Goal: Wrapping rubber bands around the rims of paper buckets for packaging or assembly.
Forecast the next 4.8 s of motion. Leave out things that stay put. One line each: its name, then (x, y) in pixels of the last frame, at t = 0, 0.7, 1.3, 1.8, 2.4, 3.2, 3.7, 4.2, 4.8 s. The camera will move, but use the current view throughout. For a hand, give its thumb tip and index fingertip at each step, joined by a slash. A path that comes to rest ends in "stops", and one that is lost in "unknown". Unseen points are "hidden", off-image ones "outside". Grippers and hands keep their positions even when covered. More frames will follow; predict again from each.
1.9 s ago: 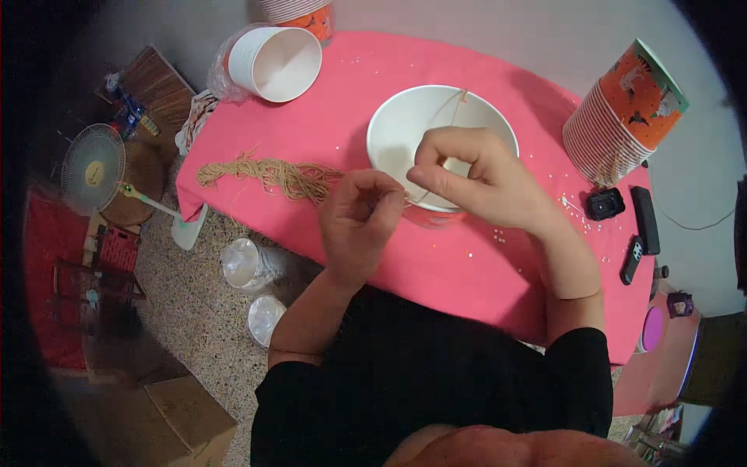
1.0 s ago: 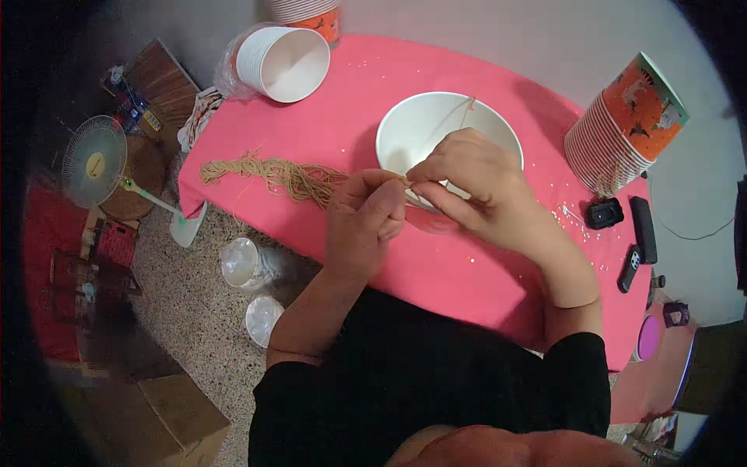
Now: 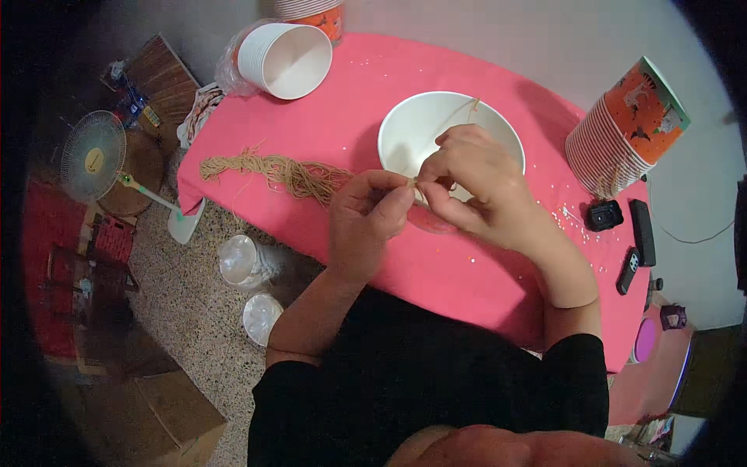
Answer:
orange paper bucket with white interior: (451, 153) (451, 153) (451, 153) (462, 166) (459, 163) (442, 158) (517, 149) (658, 101) (646, 114)
tan twine strand: (444, 125) (430, 167) (431, 177) (495, 143) (501, 159) (443, 121) hidden hidden hidden
left hand: (401, 191)/(405, 187) (403, 206)/(405, 198) (409, 187)/(408, 179) (413, 210)/(414, 208) (412, 212)/(413, 180) (382, 116)/(392, 116) (391, 122)/(403, 126) (408, 140)/(409, 137) (403, 141)/(405, 140)
right hand: (427, 190)/(433, 183) (447, 179)/(456, 168) (457, 191)/(457, 170) (523, 128)/(533, 117) (521, 154)/(521, 145) (497, 230)/(479, 164) (595, 124)/(591, 100) unknown

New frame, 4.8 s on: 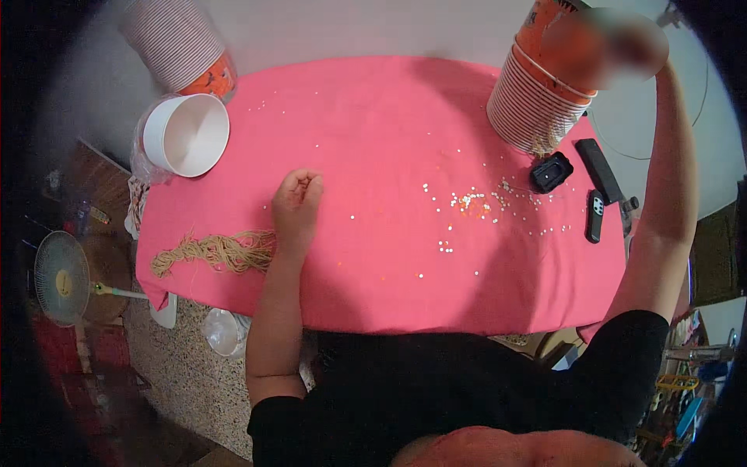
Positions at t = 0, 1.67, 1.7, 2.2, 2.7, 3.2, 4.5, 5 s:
orange paper bucket with white interior: (195, 135) (198, 133) (197, 134) (194, 139) (239, 133) (320, 178) (358, 156) (356, 158)
tan twine strand: hidden hidden hidden hidden hidden hidden (314, 238) (303, 268)
left hand: (313, 183)/(315, 181) (174, 159)/(167, 162) (174, 159)/(167, 162) (170, 167)/(163, 170) (184, 165)/(178, 151) (230, 181)/(243, 177) (306, 250)/(300, 245) (258, 258)/(255, 240)
right hand: (608, 15)/(609, 30) (345, 291)/(345, 276) (345, 295)/(344, 280) (342, 293)/(335, 278) (342, 292)/(337, 280) (351, 307)/(324, 304) (356, 224)/(339, 207) (359, 262)/(346, 253)

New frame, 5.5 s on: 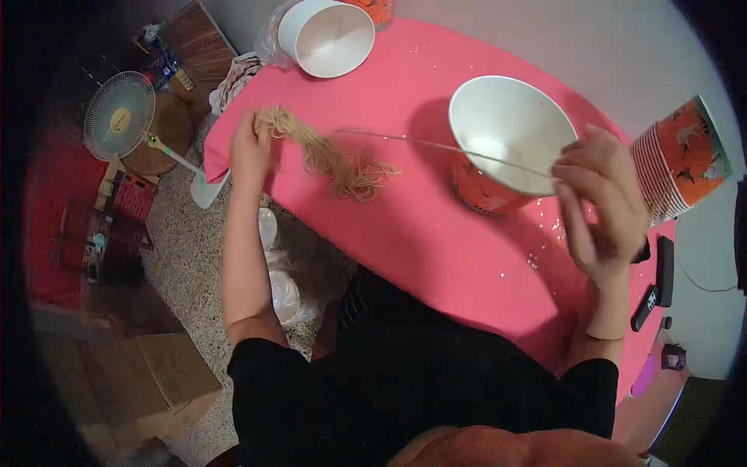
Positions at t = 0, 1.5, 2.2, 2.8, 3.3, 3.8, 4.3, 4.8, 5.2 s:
tan twine strand: (467, 152) (476, 229) (472, 231) (529, 142) (577, 189) (528, 192) (512, 191) (528, 200) (520, 225)
left hand: (269, 126)/(262, 116) (460, 212)/(459, 210) (465, 181)/(458, 183) (443, 179)/(448, 168) (425, 205)/(443, 201) (444, 210)/(448, 198) (462, 176)/(467, 170) (486, 187)/(488, 183) (475, 177)/(479, 177)
right hand: (556, 189)/(563, 174) (518, 228)/(519, 213) (520, 175)/(519, 165) (613, 105)/(598, 104) unknown

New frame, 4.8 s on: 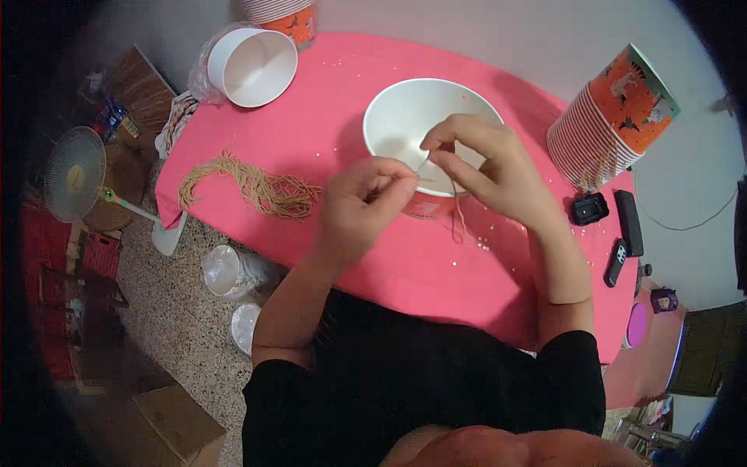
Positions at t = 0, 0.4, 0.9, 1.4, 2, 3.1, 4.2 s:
tan twine strand: (453, 187) (449, 213) (450, 217) (446, 227) (446, 227) (458, 238) (440, 218)
left hand: (409, 183)/(412, 179) (396, 177)/(401, 175) (401, 195)/(405, 192) (409, 200)/(410, 195) (408, 203)/(405, 197) (388, 188)/(394, 189) (398, 197)/(399, 191)
right hand: (442, 161)/(437, 153) (431, 180)/(432, 170) (428, 184)/(434, 174) (419, 194)/(424, 186) (423, 196)/(427, 190) (416, 196)/(417, 189) (430, 182)/(436, 173)

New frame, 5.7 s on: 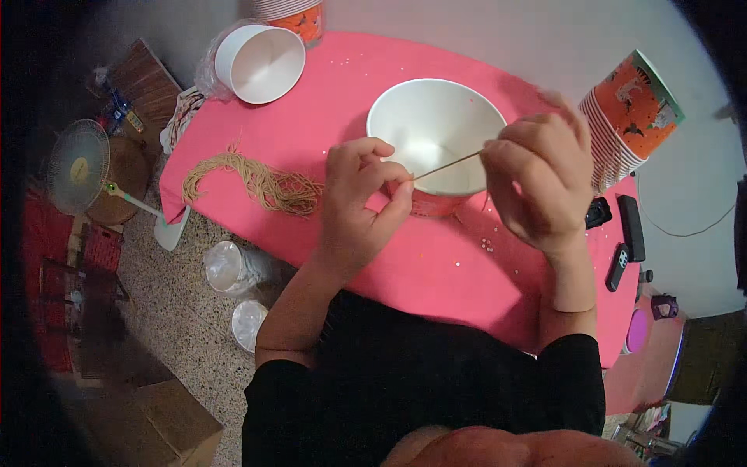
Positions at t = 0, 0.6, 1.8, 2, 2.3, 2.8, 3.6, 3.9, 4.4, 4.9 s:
orange paper bucket with white interior: (438, 142) (438, 142) (447, 140) (439, 137) (436, 149) (436, 149) (436, 149) (431, 147) (449, 124) (463, 130)
tan twine strand: (465, 159) (472, 147) (488, 164) (494, 146) (497, 145) (512, 101) (414, 160) (425, 165) (421, 139) (430, 135)
left hand: (400, 186)/(402, 178) (420, 214)/(427, 191) (439, 209)/(435, 180) (378, 140)/(372, 126) (360, 129)/(361, 121) (407, 214)/(415, 208) (424, 190)/(426, 181) (445, 207)/(449, 193) (427, 218)/(438, 206) (422, 233)/(439, 227)
right hand: (479, 167)/(491, 151) (495, 150)/(505, 137) (518, 168)/(513, 141) (552, 175)/(542, 144) (537, 185)/(524, 172) (561, 107)/(545, 89) (463, 187)/(459, 179) (497, 156)/(496, 152) (487, 195)/(487, 186) (480, 206)/(487, 199)

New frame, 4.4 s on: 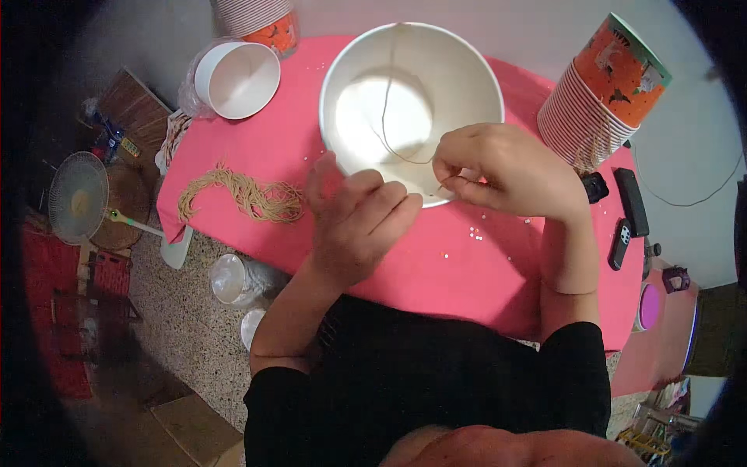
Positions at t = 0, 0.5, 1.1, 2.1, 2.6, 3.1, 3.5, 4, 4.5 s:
orange paper bucket with white interior: (411, 114) (424, 119) (430, 126) (420, 137) (418, 138) (402, 145) stops
tan twine strand: (385, 134) (393, 129) (401, 132) (399, 140) (406, 138) (414, 127) (402, 169) (413, 131) (402, 158)
left hand: (403, 213)/(411, 200) (399, 228)/(413, 221) (400, 231)/(413, 227) (391, 214)/(403, 205) (398, 204)/(392, 194) (353, 186)/(340, 184) (305, 167)/(308, 157) (369, 184)/(359, 130) (372, 184)/(375, 183)
right hand: (461, 182)/(459, 173) (453, 195)/(460, 187) (453, 201)/(454, 192) (442, 212)/(437, 202) (432, 205)/(425, 194) (442, 157)/(433, 149) (425, 171)/(421, 161) (390, 205)/(381, 190) (412, 149)/(414, 137)

